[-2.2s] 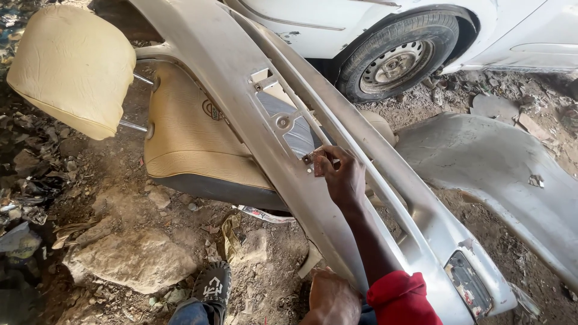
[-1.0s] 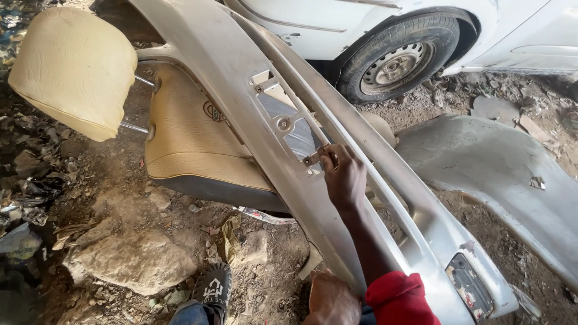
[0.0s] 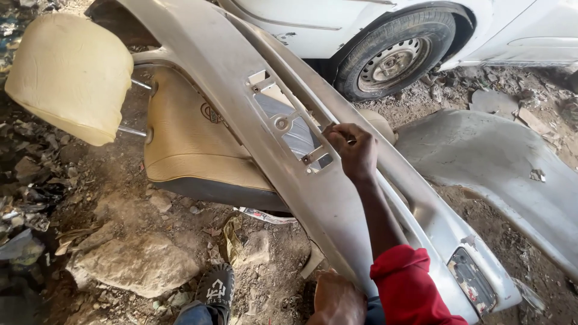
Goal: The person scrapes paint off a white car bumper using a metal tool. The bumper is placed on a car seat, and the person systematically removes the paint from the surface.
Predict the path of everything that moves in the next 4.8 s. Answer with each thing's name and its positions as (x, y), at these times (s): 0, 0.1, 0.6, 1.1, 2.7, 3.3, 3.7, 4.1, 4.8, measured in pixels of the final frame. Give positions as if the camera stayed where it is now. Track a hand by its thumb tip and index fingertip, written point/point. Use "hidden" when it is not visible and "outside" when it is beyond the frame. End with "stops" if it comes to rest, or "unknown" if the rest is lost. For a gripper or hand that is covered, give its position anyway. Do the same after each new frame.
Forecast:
small folded brown sandpaper: (329, 131) (334, 133) (329, 137) (325, 141) (293, 151) (295, 152) (290, 153) (276, 133) (328, 129)
left hand: (350, 317)/(341, 319) (355, 295)/(344, 293) (361, 297)/(340, 295) (361, 290)/(343, 282) unknown
right hand: (335, 133)/(338, 128) (331, 139)/(332, 135) (325, 147)/(331, 141) (321, 151)/(321, 148) (295, 158)/(296, 155) (297, 153)/(298, 150) (293, 155)/(293, 154) (288, 146)/(284, 149) (324, 129)/(337, 118)

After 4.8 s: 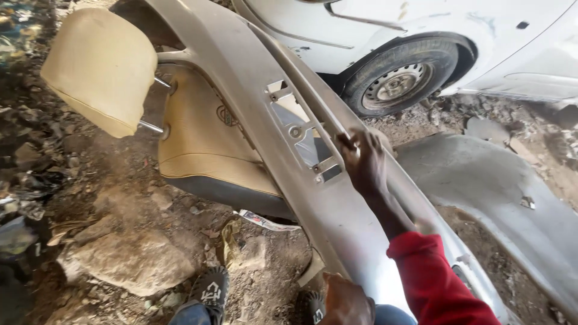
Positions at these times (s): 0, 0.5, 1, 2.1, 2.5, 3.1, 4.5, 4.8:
silver car bumper with grille slots: (328, 144) (328, 142) (325, 145) (326, 145) (326, 147) (327, 143) (334, 150) (337, 153)
small folded brown sandpaper: (343, 139) (333, 153) (331, 157) (320, 141) (314, 118) (333, 152) (358, 194) (351, 183)
left hand: (373, 312)/(359, 299) (378, 316)/(360, 306) (386, 316)/(368, 300) (392, 305)/(368, 292) (378, 309)/(360, 296) (386, 323)/(372, 300) (350, 305)/(358, 266) (345, 295)/(346, 276)
right hand: (339, 139)/(352, 129) (335, 161)/(331, 151) (335, 166)/(328, 158) (327, 152)/(319, 143) (316, 128)/(312, 121) (335, 162)/(331, 155) (360, 202)/(358, 189) (354, 191)/(354, 181)

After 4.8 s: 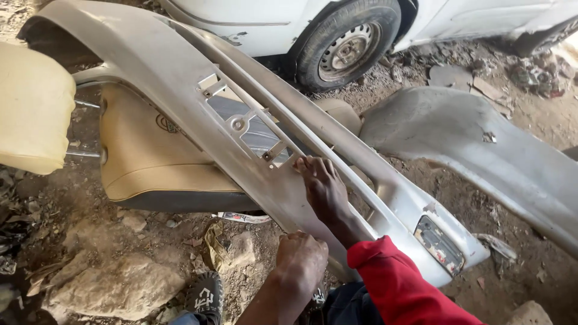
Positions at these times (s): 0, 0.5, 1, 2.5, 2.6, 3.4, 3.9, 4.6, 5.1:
small folded brown sandpaper: (298, 163) (308, 174) (309, 175) (298, 159) (302, 162) (298, 161) (298, 157) (306, 172) (305, 166)
left hand: (312, 273)/(313, 255) (324, 264)/(313, 250) (309, 274)/(310, 252) (311, 278)/(312, 253) (310, 280)/(311, 258) (316, 278)/(315, 262) (315, 279)/(315, 264) (315, 280)/(313, 261) (308, 278)/(309, 262)
right hand: (302, 171)/(302, 161) (317, 188)/(310, 170) (319, 188)/(309, 172) (307, 177)/(300, 159) (309, 176)/(304, 159) (310, 177)/(302, 159) (299, 165)/(299, 161) (313, 186)/(305, 170) (312, 178)/(305, 163)

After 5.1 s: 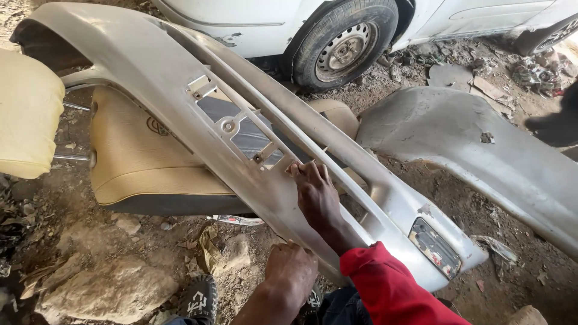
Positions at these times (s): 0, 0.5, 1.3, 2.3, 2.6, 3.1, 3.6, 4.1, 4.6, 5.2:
small folded brown sandpaper: (292, 169) (288, 161) (278, 184) (292, 199) (285, 206) (304, 180) (300, 180) (297, 170) (287, 161) (288, 162)
left hand: (295, 283)/(297, 266) (312, 277)/(301, 261) (290, 184)/(292, 178) (286, 192)/(288, 187) (290, 208)/(275, 198) (311, 219)/(287, 206) (303, 263)/(288, 255) (305, 266)/(291, 247) (292, 265)/(292, 259) (299, 272)/(292, 256)
right hand: (299, 181)/(291, 166) (297, 177)/(290, 161) (447, 94)/(429, 116) (284, 224)/(284, 200) (285, 216)/(278, 204) (303, 189)/(302, 173) (302, 190)/(297, 179) (301, 181)/(292, 171) (294, 174)/(287, 157) (290, 171)/(288, 161)

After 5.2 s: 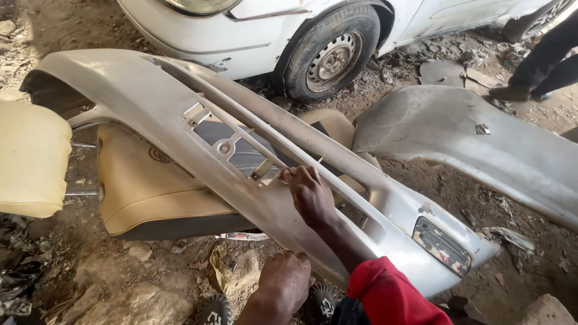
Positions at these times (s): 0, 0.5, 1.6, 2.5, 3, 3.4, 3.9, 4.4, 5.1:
small folded brown sandpaper: (284, 176) (290, 181) (288, 187) (278, 185) (283, 178) (284, 178) (271, 191) (266, 191) (277, 184)
left hand: (306, 282)/(298, 267) (309, 283)/(299, 268) (297, 292)/(298, 271) (307, 302)/(301, 263) (298, 290)/(294, 270) (313, 285)/(299, 271) (314, 283)/(299, 266) (307, 283)/(294, 264) (307, 282)/(291, 266)
right hand: (286, 184)/(284, 175) (296, 189)/(289, 180) (298, 198)/(288, 183) (293, 197)/(281, 184) (286, 186)/(288, 182) (293, 185)/(286, 178) (282, 200)/(273, 190) (275, 199)/(269, 187) (286, 189)/(281, 179)

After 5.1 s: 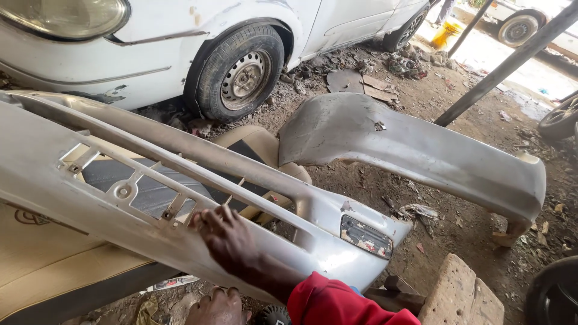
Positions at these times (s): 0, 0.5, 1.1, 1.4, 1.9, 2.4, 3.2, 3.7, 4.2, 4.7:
silver car bumper with grille slots: (182, 191) (184, 190) (177, 192) (178, 192) (179, 192) (187, 192) (197, 195) (185, 189) (171, 182) (159, 184)
small folded brown sandpaper: (195, 219) (199, 209) (208, 211) (216, 204) (229, 187) (269, 195) (267, 224) (280, 161) (262, 140) hidden
left hand: (250, 315)/(231, 302) (250, 316)/(231, 303) (248, 307)/(231, 300) (249, 308)/(231, 296) (249, 309)/(232, 298) (206, 276)/(192, 276) (228, 233)/(209, 228) (220, 214)/(193, 209) (234, 215)/(181, 200) (232, 216)/(188, 204)
right hand: (206, 223)/(198, 213) (207, 218)/(197, 209) (217, 208)/(204, 207) (226, 204)/(217, 201) (243, 193)/(235, 182) (274, 193)/(270, 197) (262, 225)/(256, 219) (285, 157)/(290, 161) (272, 138)/(264, 141) (271, 112)/(279, 116)

